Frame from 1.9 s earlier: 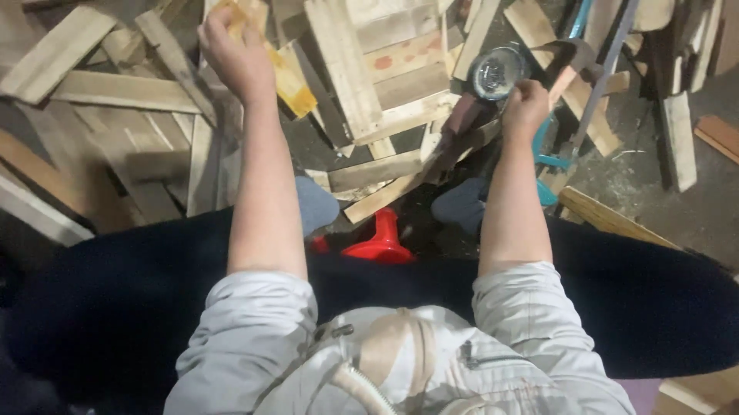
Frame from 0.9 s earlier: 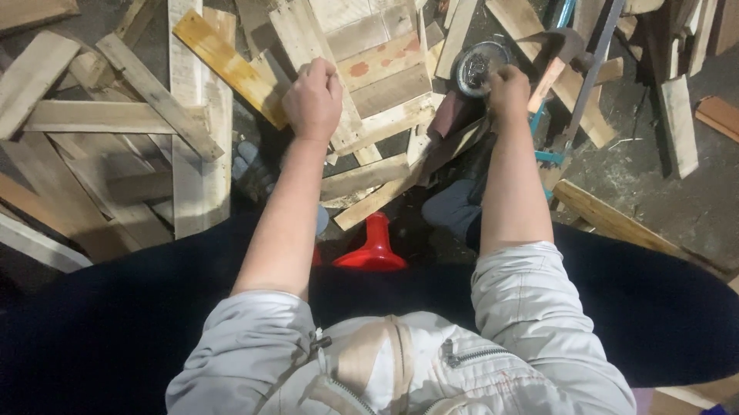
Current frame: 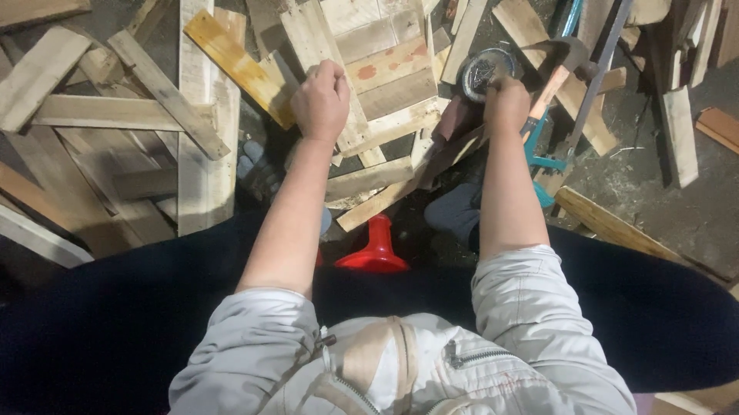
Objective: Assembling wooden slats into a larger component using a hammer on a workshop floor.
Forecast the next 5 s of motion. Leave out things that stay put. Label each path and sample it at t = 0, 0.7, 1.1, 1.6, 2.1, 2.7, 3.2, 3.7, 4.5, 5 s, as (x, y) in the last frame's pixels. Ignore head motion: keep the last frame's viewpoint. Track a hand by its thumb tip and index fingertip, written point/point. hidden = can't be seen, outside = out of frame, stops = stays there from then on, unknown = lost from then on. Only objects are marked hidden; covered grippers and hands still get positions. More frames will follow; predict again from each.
left hand: (336, 80)/(338, 77) (336, 82)/(336, 78) (337, 84)/(339, 79) (336, 83)/(338, 81) (335, 81)/(338, 79) (333, 82)/(335, 81) (336, 85)/(336, 84) (370, 81)/(371, 79) (354, 105)/(352, 106) (357, 128)/(356, 127)
right hand: (494, 91)/(495, 88) (493, 80)/(489, 75) (473, 68)/(470, 67) (489, 74)/(493, 73) (478, 94)/(490, 88) (490, 88)/(488, 89) (496, 76)/(490, 76) (424, 77)/(422, 73) (460, 71)/(477, 56) (525, 89)/(539, 93)

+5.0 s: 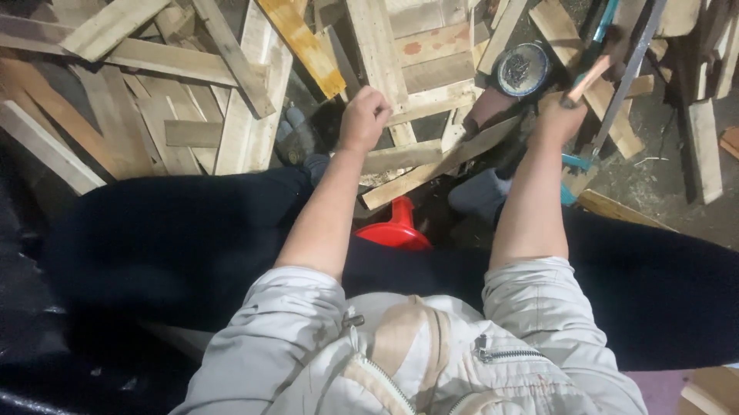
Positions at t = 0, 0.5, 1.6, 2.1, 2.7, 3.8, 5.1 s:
claw hammer: (589, 78) (590, 32) (414, 142) (426, 132) (422, 140) (427, 143) outside
assembled wooden slat panel: (416, 46) (416, 46) (416, 46) (416, 46) (416, 46) (416, 46) (408, 9)
left hand: (388, 112)/(386, 110) (382, 115)/(382, 114) (383, 93)/(372, 104) (388, 116)/(379, 103) (393, 105)/(375, 101) (382, 125)/(387, 101) (354, 58)/(338, 38)
right hand: (558, 92)/(572, 97) (550, 39)/(553, 35) (415, 150)/(427, 155) (425, 141)/(437, 148) (419, 145)/(430, 150) (427, 157)/(438, 149) outside

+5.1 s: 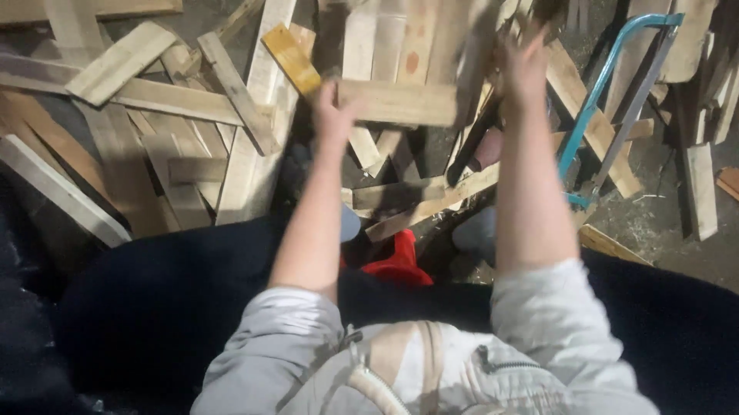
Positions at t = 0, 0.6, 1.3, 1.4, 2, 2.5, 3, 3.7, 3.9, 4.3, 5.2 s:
claw hammer: (531, 44) (542, 105) (495, 123) (506, 123) (529, 125) (528, 128) (523, 132) (489, 135) (487, 148) (443, 169) (441, 172)
assembled wooden slat panel: (402, 60) (410, 47) (404, 52) stops
left hand: (351, 99)/(337, 81) (403, 117)/(391, 53) (369, 103)/(390, 55) (370, 103)/(391, 55) (372, 98)/(391, 52) (373, 100)/(390, 54) (370, 101)/(389, 55) stops
right hand: (504, 44)/(515, 20) (534, 106)/(524, 108) (495, 122)/(490, 126) (508, 113)/(496, 121) (509, 141)/(523, 125) (514, 128)/(516, 120) (510, 129)/(504, 131) (475, 139)/(478, 134) (482, 146)/(479, 145) (465, 158)/(468, 157) (519, 123)/(530, 117)

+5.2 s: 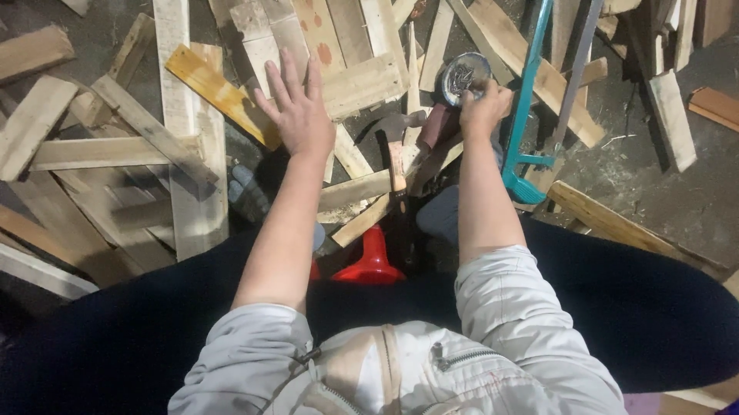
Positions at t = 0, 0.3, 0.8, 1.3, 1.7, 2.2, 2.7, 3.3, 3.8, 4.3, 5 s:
claw hammer: (396, 164) (396, 164) (396, 164) (396, 164) (396, 164) (396, 164) (396, 164) (396, 164) (395, 165) (432, 122) (434, 85)
left hand: (306, 116)/(310, 56) (305, 115)/(310, 55) (304, 112)/(310, 57) (334, 124)/(308, 58) (386, 86)/(387, 74) (378, 72)/(383, 72) (381, 66)/(381, 74) (383, 68)/(380, 69) (379, 73)/(377, 71) (375, 92)/(349, 56) (374, 94)/(349, 55)
right hand: (468, 94)/(477, 86) (470, 93)/(475, 95) (502, 69)/(489, 79) (436, 64)/(436, 70) (405, 78)/(405, 87) (437, 79)/(434, 78) (446, 84)/(442, 86) (438, 92)/(434, 93) (384, 174)/(406, 160) (431, 123)/(421, 134) (430, 97)/(428, 102)

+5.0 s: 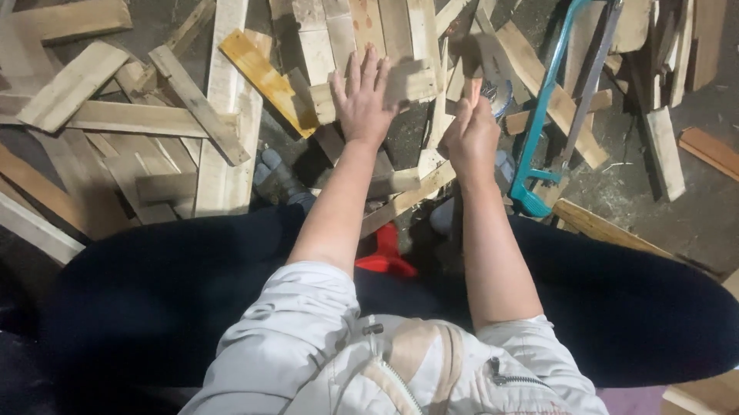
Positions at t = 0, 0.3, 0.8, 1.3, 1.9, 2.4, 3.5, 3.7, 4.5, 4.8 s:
claw hammer: (475, 95) (446, 103) (425, 117) (423, 114) (461, 100) (472, 94) (460, 109) (453, 105) (450, 104) (479, 93)
right hand: (464, 107)/(460, 112) (441, 113)/(448, 120) (423, 129)/(434, 129) (417, 126)/(431, 125) (454, 105)/(455, 108) (464, 103)/(464, 103) (458, 113)/(442, 116) (453, 106)/(438, 114) (455, 106)/(438, 119) (481, 91)/(456, 107)

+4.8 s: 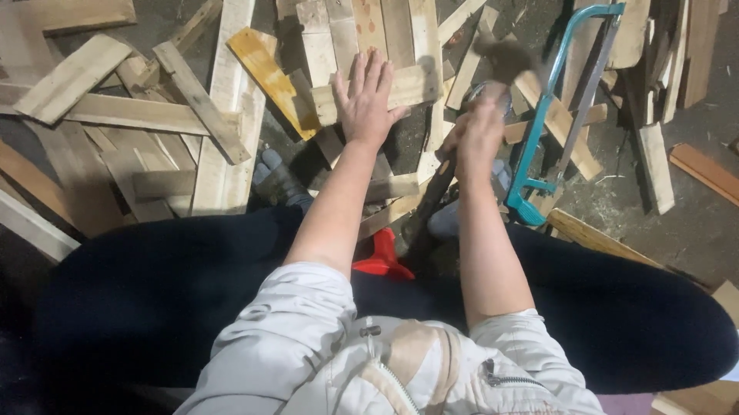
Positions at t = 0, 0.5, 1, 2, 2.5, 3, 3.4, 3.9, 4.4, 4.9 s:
yellow-faced wooden slat: (274, 83) (274, 83) (274, 83) (274, 83) (278, 86) (307, 42) (402, 118) (440, 99) (447, 142) (435, 168)
claw hammer: (490, 97) (478, 102) (449, 109) (529, 162) (525, 169) (516, 179) (526, 181) stops
assembled wooden slat panel: (369, 45) (369, 45) (369, 45) (391, 101) (385, 124) stops
left hand: (406, 108)/(388, 62) (407, 107)/(389, 63) (404, 113)/(391, 65) (409, 143)/(404, 120) (306, 122)/(304, 129) (299, 71)/(300, 69) (354, 114)/(355, 110) (419, 109)/(425, 69) (458, 103)/(458, 81) (445, 115)/(441, 98)
right hand: (489, 95)/(462, 110) (465, 108)/(463, 105) (443, 117)/(452, 109) (507, 163)/(523, 171) (515, 155)/(539, 147) (497, 150)/(512, 142) (485, 100)/(489, 94) (450, 113)/(448, 115) (496, 81)/(485, 72) (471, 84)/(475, 68)

